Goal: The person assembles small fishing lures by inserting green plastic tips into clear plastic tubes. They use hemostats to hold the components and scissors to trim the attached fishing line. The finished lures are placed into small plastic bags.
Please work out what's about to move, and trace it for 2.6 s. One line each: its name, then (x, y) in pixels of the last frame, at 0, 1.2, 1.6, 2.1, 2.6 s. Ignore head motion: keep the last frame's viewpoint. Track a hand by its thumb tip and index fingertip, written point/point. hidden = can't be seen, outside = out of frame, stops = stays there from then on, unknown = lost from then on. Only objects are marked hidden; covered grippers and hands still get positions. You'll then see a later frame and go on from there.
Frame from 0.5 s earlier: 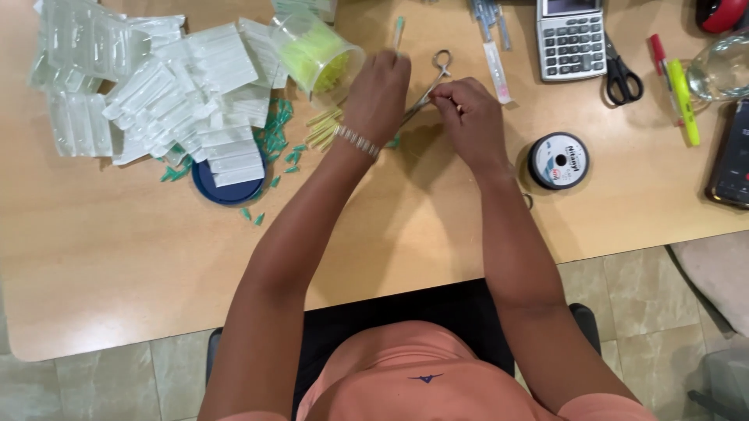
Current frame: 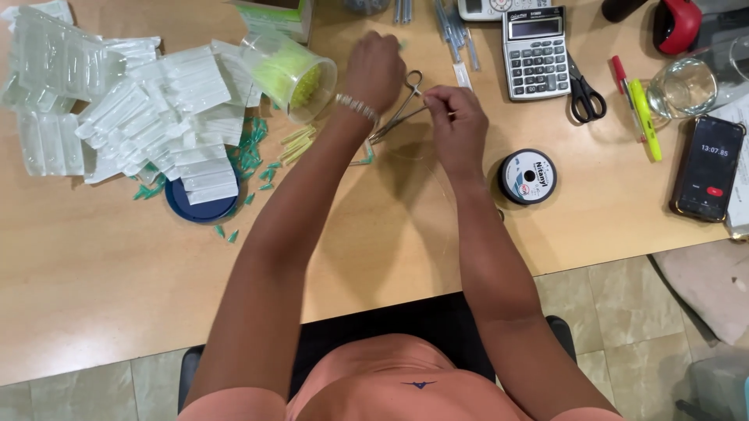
clear tube with green tip: (400, 47) (347, 94) stops
needle with green plastic hub: hidden (385, 127) (347, 166) (318, 151) (298, 145)
piece of clear fishing line: (440, 175) (433, 250) (428, 264) (339, 154) (321, 157)
left hand: (388, 60)/(386, 66) (336, 189)/(343, 191) (336, 176)/(334, 159) (316, 155)/(313, 136) (294, 142)/(292, 128)
right hand: (428, 99)/(425, 95) (395, 115)/(395, 115) (355, 157)/(357, 152) (350, 147)/(355, 142) (340, 159)/(341, 158)

